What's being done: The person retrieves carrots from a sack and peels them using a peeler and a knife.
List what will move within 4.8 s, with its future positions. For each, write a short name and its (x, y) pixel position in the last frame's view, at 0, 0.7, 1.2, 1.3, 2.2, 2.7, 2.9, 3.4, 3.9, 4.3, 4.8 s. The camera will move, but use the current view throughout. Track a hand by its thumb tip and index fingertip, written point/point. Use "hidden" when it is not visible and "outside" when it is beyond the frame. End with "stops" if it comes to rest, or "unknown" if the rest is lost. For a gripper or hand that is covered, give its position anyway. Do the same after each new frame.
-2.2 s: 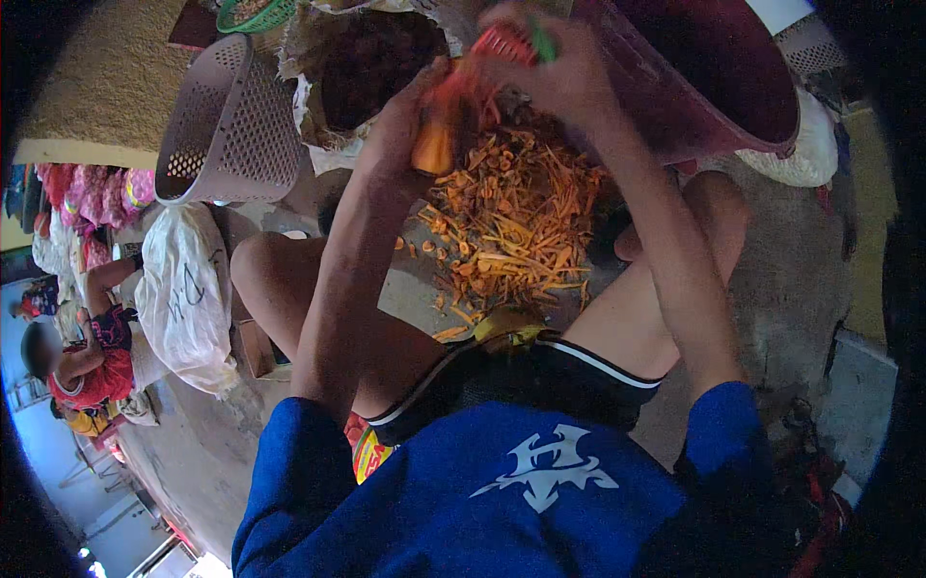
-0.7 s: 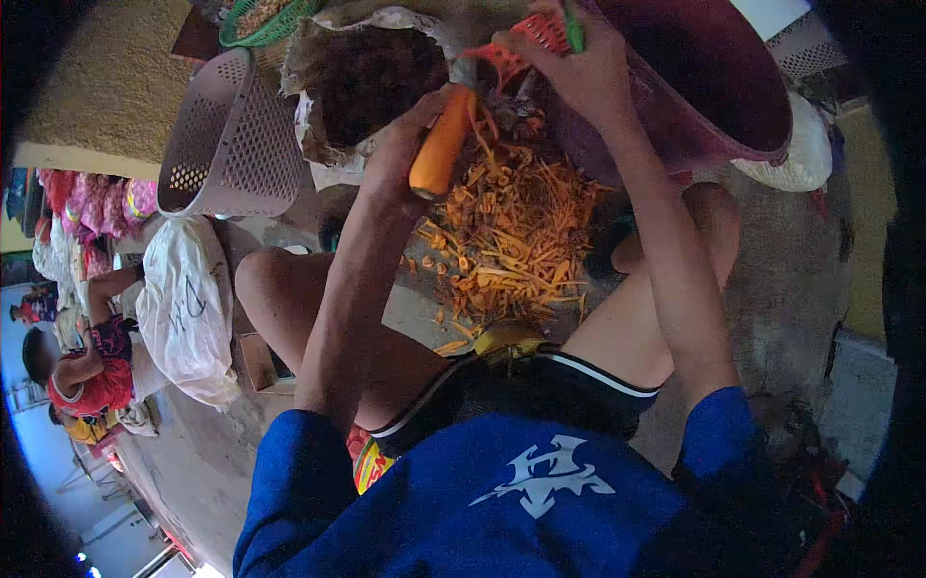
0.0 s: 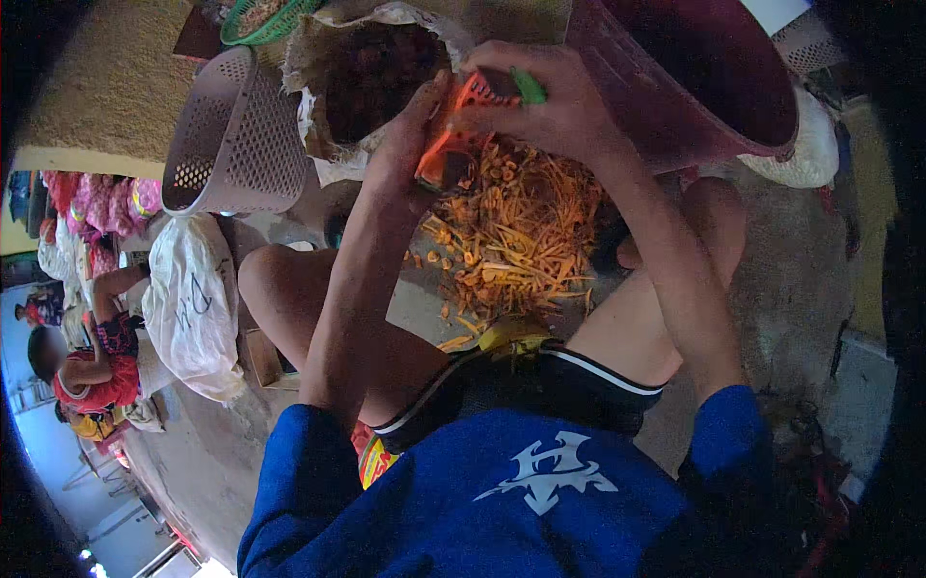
orange carrot: (437, 142) (444, 136) (440, 137) (439, 143) (451, 143) (451, 141) (435, 149) (467, 154) (417, 88) (426, 96) (437, 129)
red plastic peeler: (466, 123) (525, 43) (492, 98) (464, 116) (499, 69) (538, 32) (473, 127) (542, 49) (504, 120) (490, 145) (522, 129)
green-handled knife: (521, 82) (582, 22) (539, 85) (523, 94) (552, 52) (591, 13) (520, 99) (578, 13) (490, 80) (476, 91) (523, 77)
left hand: (434, 79)/(463, 83) (431, 82)/(460, 85) (435, 84)/(463, 91) (437, 79)/(465, 86) (440, 79)/(468, 82) (437, 85)/(465, 85) (435, 87)/(462, 86) (464, 153)/(471, 148) (428, 79)/(431, 84) (441, 92)/(432, 93) (427, 148)/(432, 122)
right hand: (466, 122)/(470, 66) (505, 44)/(528, 19) (487, 84)/(499, 45) (478, 109)/(483, 69) (492, 88)/(499, 46) (519, 42)/(534, 15) (482, 98)/(487, 59) (531, 33)/(562, 13) (496, 116)/(491, 75) (481, 124)/(477, 89) (507, 115)/(517, 93)

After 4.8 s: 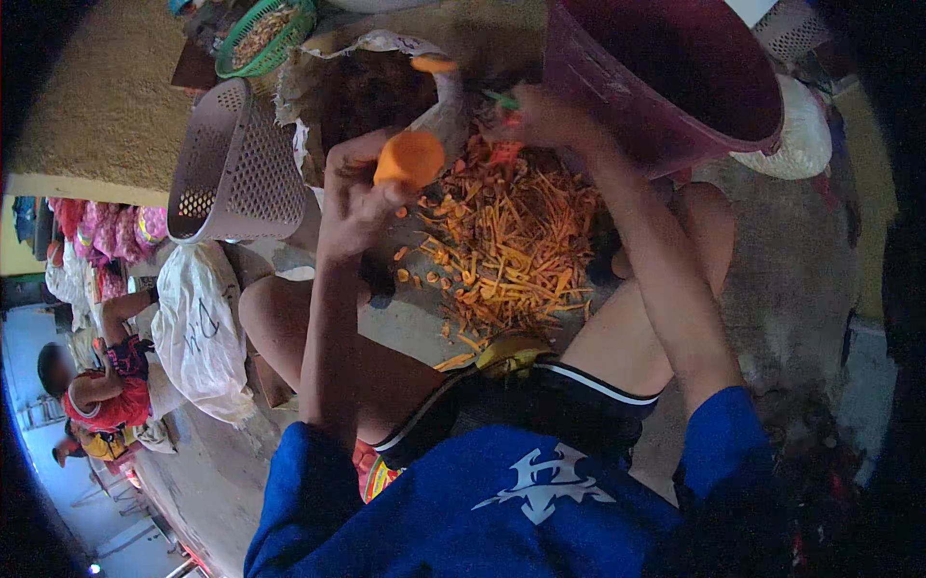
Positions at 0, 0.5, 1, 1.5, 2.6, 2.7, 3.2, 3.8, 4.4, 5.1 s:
orange carrot: (408, 162) outside hidden hidden hidden hidden hidden hidden hidden hidden
orange carrot: hidden hidden hidden hidden hidden hidden hidden (394, 132) (384, 87) (440, 115)
red plastic peeler: (502, 150) (517, 194) (563, 156) (554, 172) (559, 172) (555, 173) (563, 171) (553, 168) (535, 161) (480, 148)
green-handled knife: (499, 98) (490, 155) (542, 119) (546, 129) (534, 140) (530, 147) (535, 147) (535, 134) (524, 125) (470, 117)
white woven sack of carrots: (370, 113) (370, 113) (361, 121) (349, 131) (369, 119) stops
left hand: (399, 182)/(405, 155) outside (424, 182)/(424, 168) (404, 177)/(394, 166) (393, 135)/(385, 138) (404, 136)/(390, 133) (392, 131)/(386, 123) (383, 145)/(388, 140) (371, 90)/(390, 84) (423, 133)/(430, 121)
right hand: (486, 138)/(495, 114) (514, 189)/(517, 156) (561, 150)/(562, 116) (559, 147)/(554, 111) (562, 165)/(548, 130) (568, 169)/(557, 136) (561, 169)/(563, 140) (556, 158)/(554, 129) (541, 158)/(535, 120) (517, 141)/(499, 97)

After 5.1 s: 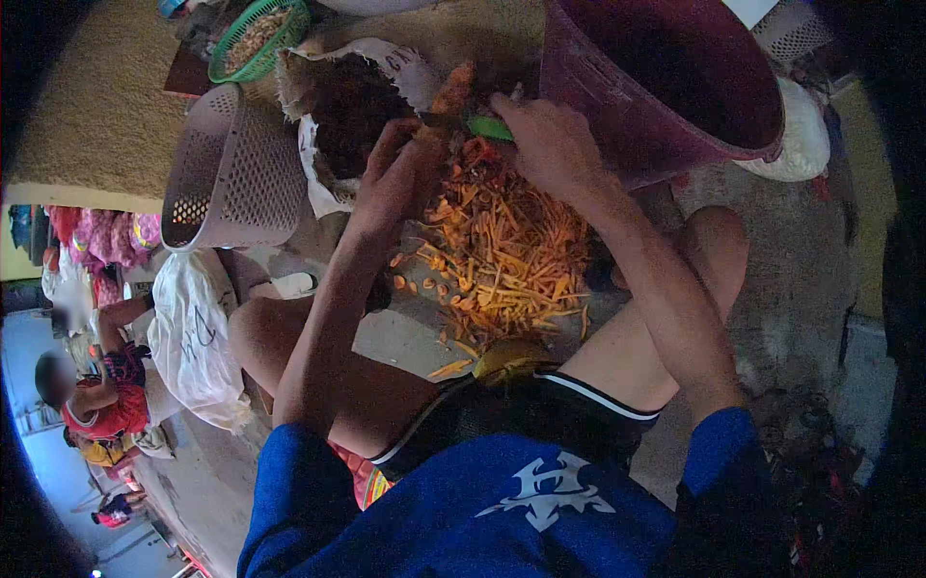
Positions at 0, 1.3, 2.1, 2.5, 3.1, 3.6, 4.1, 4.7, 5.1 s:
orange carrot: (440, 123) (428, 181) (424, 156) (423, 162) (432, 153) (405, 172) (370, 146) (406, 142) (388, 143)
red plastic peeler: (480, 156) (503, 174) (499, 184) (497, 181) (484, 189) (527, 169) (511, 163) (477, 165) (523, 142)
green-handled knife: (470, 124) (474, 137) (475, 153) (475, 137) (459, 150) (511, 124) (512, 120) (455, 130) (523, 99)
left hand: (422, 142)/(430, 129) (433, 183)/(431, 182) (426, 178)/(419, 163) (423, 185)/(422, 171) (434, 171)/(432, 159) (415, 167)/(412, 166) (387, 160)/(371, 134) (422, 150)/(414, 141) (411, 153)/(397, 144)
right hand: (518, 150)/(500, 103) (509, 132)/(508, 127) (508, 165)/(500, 134) (509, 146)/(511, 130) (495, 166)/(495, 144) (522, 150)/(525, 134) (506, 143)/(508, 113) (497, 129)/(495, 121) (531, 121)/(537, 107)

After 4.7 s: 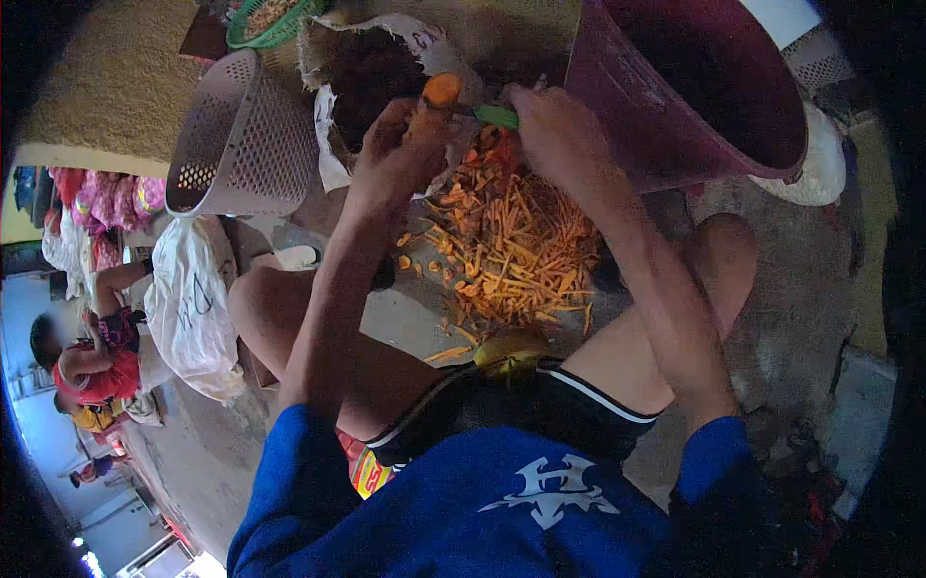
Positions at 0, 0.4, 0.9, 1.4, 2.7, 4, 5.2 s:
orange carrot: (431, 118) (414, 118) (437, 137) (422, 151) (433, 166) (447, 170) (444, 171)
red plastic peeler: (501, 150) (547, 132) (487, 161) (537, 110) (466, 154) (499, 101) (507, 88)
green-handled knife: (480, 113) (551, 89) (481, 126) (566, 71) (510, 132) (550, 84) (566, 72)
left hand: (448, 128)/(439, 119) (438, 130)/(423, 119) (451, 136)/(452, 121) (395, 102)/(431, 101) (424, 115)/(453, 115) (432, 109)/(469, 115) (436, 114)/(467, 124)
right hand: (525, 116)/(523, 108) (558, 112)/(565, 99) (492, 144)/(489, 115) (524, 104)/(542, 80) (474, 146)/(477, 107) (493, 114)/(494, 73) (502, 106)/(514, 70)

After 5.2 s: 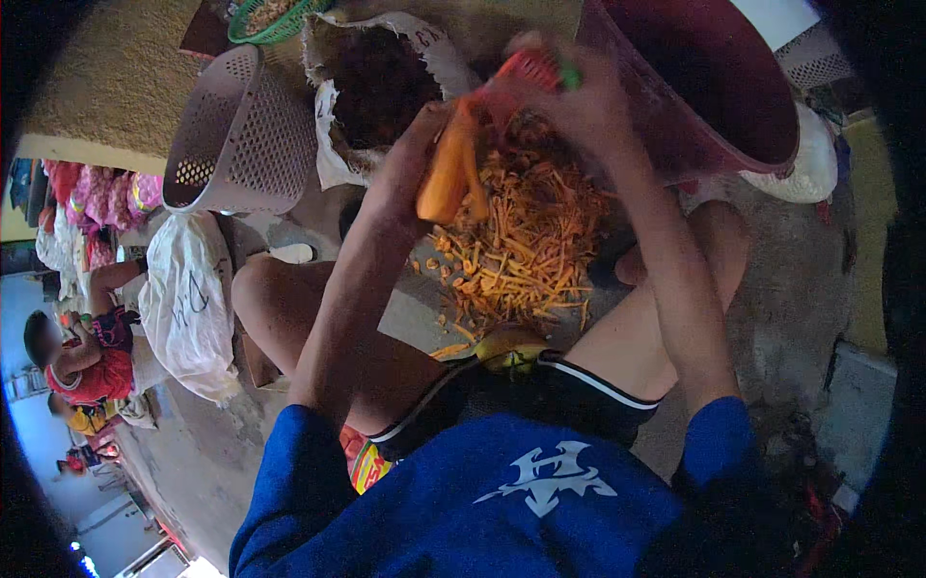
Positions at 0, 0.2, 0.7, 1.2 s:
red plastic peeler: (509, 84) (516, 79) (473, 141) (523, 67)
green-handled knife: (566, 69) (573, 55) (520, 127) (565, 44)
right hand: (504, 101)/(516, 67) (512, 74)/(524, 41) (477, 135)/(481, 90) (504, 87)/(517, 57)

